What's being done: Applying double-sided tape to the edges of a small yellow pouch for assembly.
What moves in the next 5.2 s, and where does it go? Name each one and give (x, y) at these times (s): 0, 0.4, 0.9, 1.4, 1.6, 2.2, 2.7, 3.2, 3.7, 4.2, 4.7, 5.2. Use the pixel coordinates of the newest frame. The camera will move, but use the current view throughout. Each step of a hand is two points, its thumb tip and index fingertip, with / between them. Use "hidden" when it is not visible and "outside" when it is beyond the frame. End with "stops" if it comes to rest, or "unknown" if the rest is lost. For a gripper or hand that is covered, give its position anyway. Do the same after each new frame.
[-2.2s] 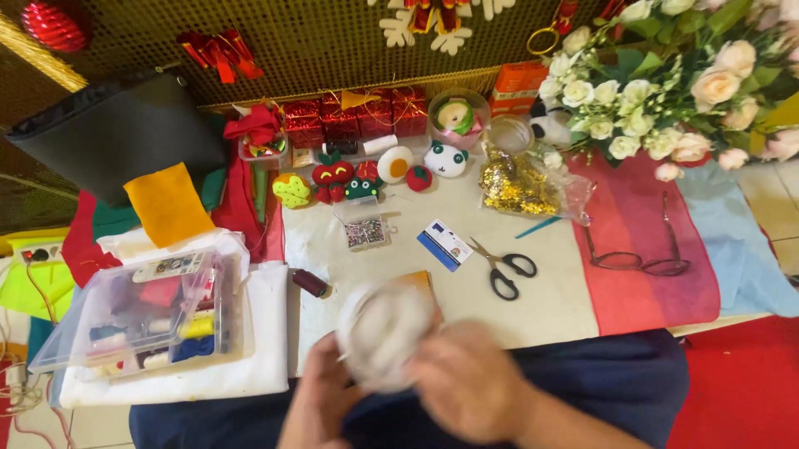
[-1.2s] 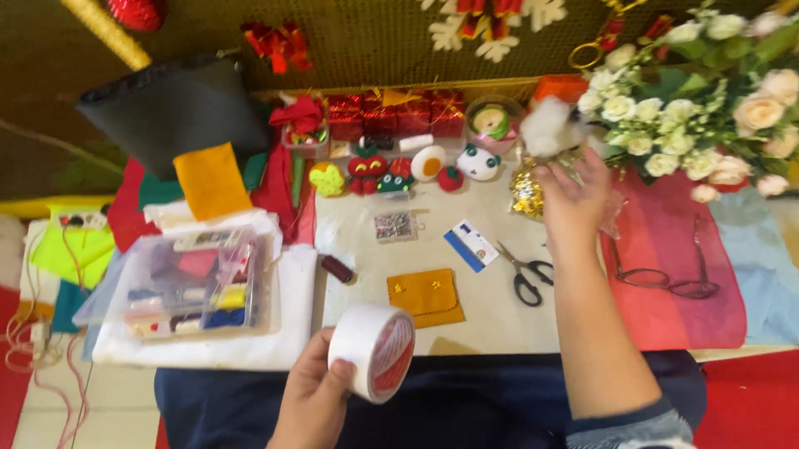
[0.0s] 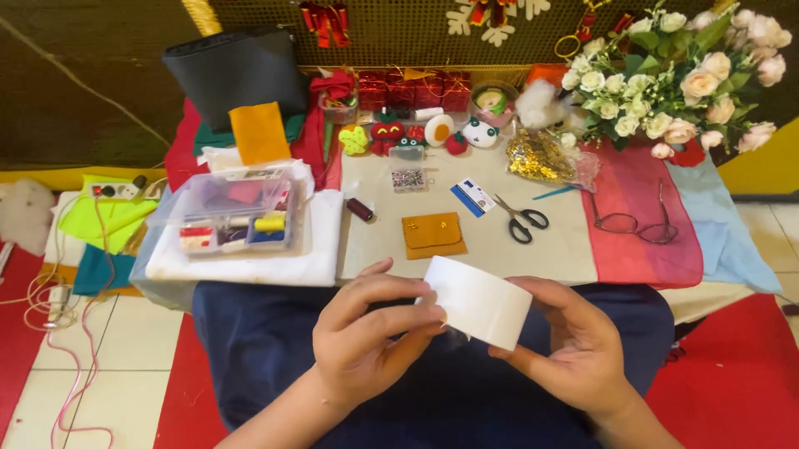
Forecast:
white double-sided tape roll: (476, 303) (481, 344) (491, 330) (419, 316) (421, 326) (425, 340) (415, 336) (415, 335) (418, 336) (425, 338) (436, 350) (440, 357)
black-handled scissors: (518, 217) (518, 217) (518, 217) (518, 217) (518, 217) (566, 270) (506, 387) (477, 367) (502, 361) (489, 378) (479, 396) (485, 400)
left hand: (439, 325)/(432, 312) (425, 342)/(422, 348) (465, 406)/(452, 323) (408, 306)/(423, 303) (421, 335)/(435, 308) (441, 396)/(458, 374) (428, 390)/(420, 321) (449, 389)/(407, 294) (449, 385)/(411, 298) (454, 386)/(420, 302) (454, 398)/(441, 333) (453, 405)/(448, 340)
right hand: (493, 352)/(516, 285) (491, 407)/(522, 317) (555, 328)/(501, 315) (489, 285)/(495, 271) (509, 233)/(539, 205) (552, 309)/(553, 278) (498, 385)/(484, 362) (472, 368)/(474, 346) (483, 358)/(452, 350) (466, 370)/(466, 346) (469, 381)/(466, 355) (487, 385)/(470, 357)

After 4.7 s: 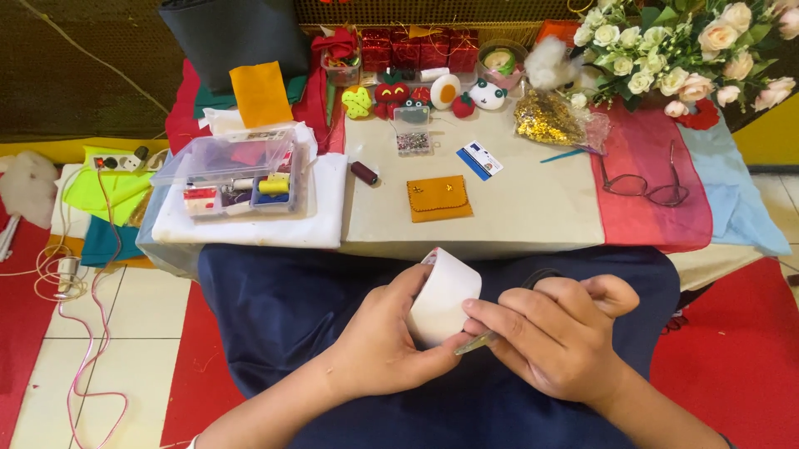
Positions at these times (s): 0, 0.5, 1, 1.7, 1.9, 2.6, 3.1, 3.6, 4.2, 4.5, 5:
white double-sided tape roll: (443, 298) (447, 305) (448, 306) (453, 303) (459, 332) (451, 326) (443, 323) stops
black-handled scissors: (487, 337) (493, 341) (497, 335) (527, 281) (519, 284) (521, 292) (521, 296) (520, 357) (515, 312) stops
left hand: (461, 342)/(448, 283) (460, 350)/(455, 290) (465, 354)/(452, 279) (425, 306)/(452, 258) (445, 301)/(469, 289) (450, 341)/(466, 280) (437, 324)/(454, 285) (445, 302)/(449, 286) (457, 317)/(455, 293) stops
right hand: (477, 324)/(474, 300) (494, 328)/(477, 303) (496, 315)/(478, 309) (502, 285)/(497, 297) (490, 293)/(484, 302) (480, 306)/(485, 307) (547, 315)/(494, 270) (531, 376)/(518, 358) (514, 354)/(534, 315) (511, 347)/(539, 316) (509, 345)/(541, 318)

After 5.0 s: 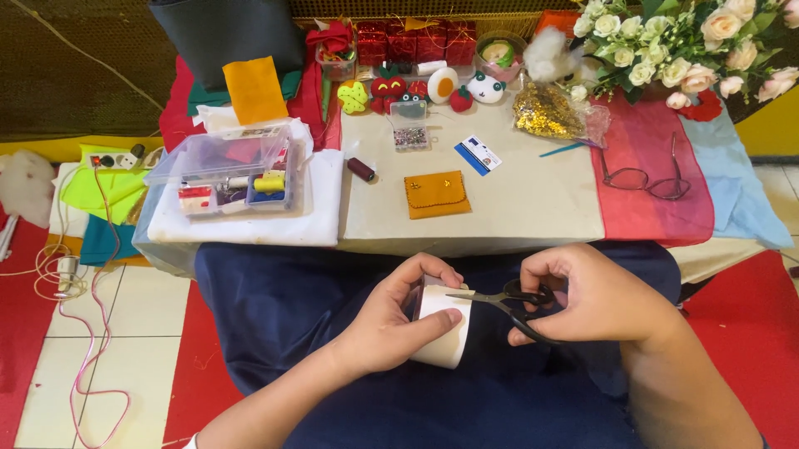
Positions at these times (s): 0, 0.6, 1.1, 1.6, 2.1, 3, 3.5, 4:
white double-sided tape roll: (441, 324) (441, 323) (437, 323) (436, 324) (426, 370) (448, 376) stops
black-handled scissors: (511, 303) (511, 302) (509, 303) (515, 286) (587, 308) (597, 337) stops
left hand: (456, 315)/(454, 289) (456, 314)/(454, 289) (454, 305)/(447, 287) (445, 291)/(447, 286) (467, 341)/(475, 346) (494, 353)/(502, 362) stops
right hand: (507, 342)/(539, 314) (514, 332)/(546, 316) (507, 344)/(538, 306) (499, 325)/(521, 285) (562, 279)/(598, 282) (600, 285)/(619, 302) (597, 283)/(612, 305) (595, 293)/(618, 299)

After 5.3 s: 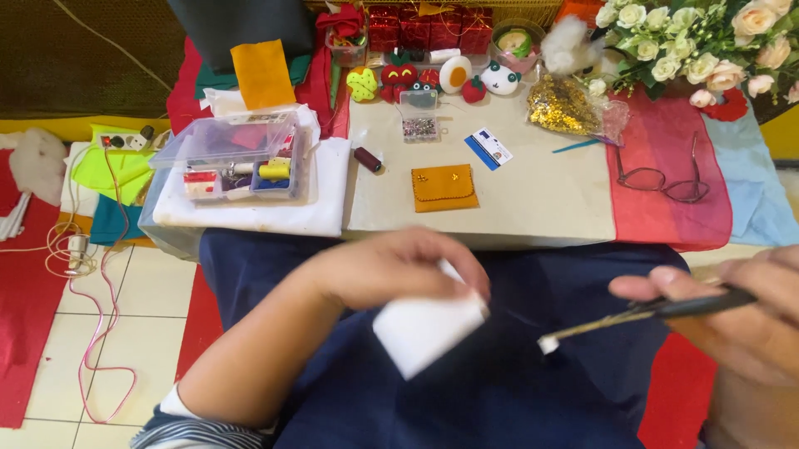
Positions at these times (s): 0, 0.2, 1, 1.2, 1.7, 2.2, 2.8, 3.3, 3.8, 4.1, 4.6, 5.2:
white double-sided tape roll: (429, 324) (377, 199) (368, 180) stops
black-handled scissors: (649, 311) (685, 262) (596, 255) (586, 262) (575, 265) (546, 208) (517, 177) stops
small white tape piece: (548, 344) (599, 272) (515, 229) (503, 235) (495, 237) (472, 218) (466, 226) (471, 232) (520, 208) (538, 216) (546, 214) (528, 293)
gold star sequin: (422, 177) (422, 177) (422, 177) (422, 177) (422, 177) (422, 177) (422, 177) (422, 177) (443, 180) (460, 182) (501, 187) (523, 257)
left hand: (461, 284)/(475, 290) (383, 171)/(371, 154) (479, 228)/(484, 228) (489, 240)/(491, 240) (490, 236)/(490, 240) (460, 228)/(469, 220) (461, 230)/(458, 228) (464, 236)/(461, 235) (421, 179)/(423, 171) (412, 178)/(417, 178) (490, 196)/(493, 185) (509, 269)/(499, 250)
right hand: (676, 284)/(683, 262) (645, 243)/(696, 239) (586, 230)/(615, 250) (591, 230)/(621, 275) (575, 234)/(604, 267) (542, 222)/(572, 207) (490, 209)/(491, 195) (476, 227)/(483, 228) (520, 208)/(525, 209) (540, 211)/(544, 212) (553, 217)/(548, 221) (545, 293)/(532, 290)

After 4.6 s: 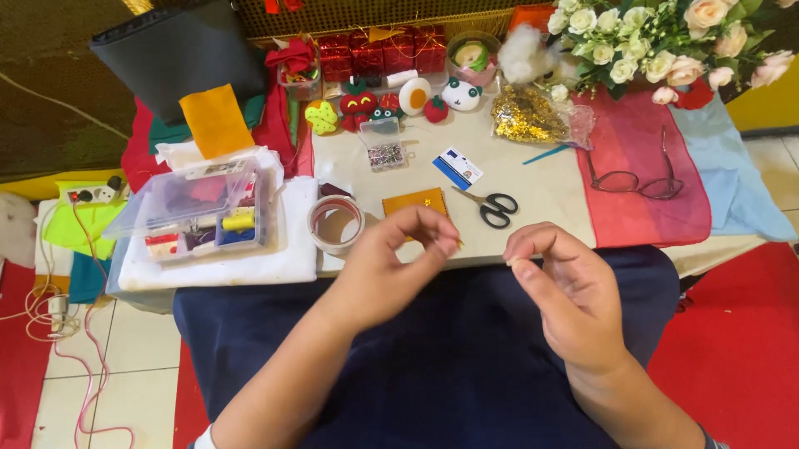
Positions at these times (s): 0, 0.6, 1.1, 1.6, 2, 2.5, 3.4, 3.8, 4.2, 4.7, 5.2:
small white tape piece: (511, 261) (486, 386) (470, 379) (472, 331) (476, 326) (479, 328) (478, 318) (470, 318) (474, 313) (474, 312) hidden
gold star sequin: (458, 243) (472, 350) (455, 313) (470, 322) (473, 323) (476, 324) (476, 317) (474, 320) (475, 314) (473, 311) hidden
left hand: (452, 244)/(454, 232) (465, 354)/(454, 331) (450, 327)/(450, 307) (462, 323)/(467, 320) (464, 327)/(469, 324) (470, 330)/(476, 323) (464, 325)/(472, 320) (456, 316)/(468, 311) (462, 316)/(467, 320) (462, 312)/(469, 311) (429, 277)/(438, 279)
right hand: (517, 264)/(514, 267) (502, 389)/(492, 377) (488, 381)/(482, 383) (484, 334)/(485, 333) (483, 328)/(488, 330) (482, 323)/(497, 330) (471, 316)/(502, 335) (478, 340)/(502, 326) (488, 310)/(491, 311) (485, 308)/(493, 306) (567, 165)/(567, 167)

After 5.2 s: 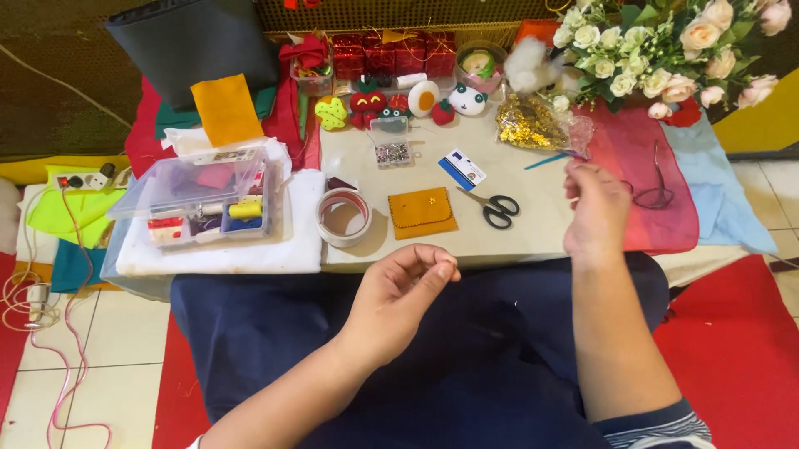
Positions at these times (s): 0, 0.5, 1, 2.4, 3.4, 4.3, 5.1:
black-handled scissors: (492, 207) (492, 207) (492, 207) (489, 222) (526, 241) (511, 351) (510, 352)
gold star sequin: hidden hidden hidden hidden (440, 246) (511, 322) (507, 330)
left hand: (445, 264)/(453, 267) (434, 251)/(443, 255) (421, 248)/(436, 254) (456, 252)/(458, 249) (437, 252)/(439, 245) (506, 324)/(500, 315) (500, 328)/(504, 320)
right hand: (573, 168)/(573, 170) (528, 192)/(529, 195) (506, 205)/(507, 209) (486, 228)/(495, 224) (516, 250)/(494, 248) (518, 353)/(529, 325) (512, 358)/(522, 330)

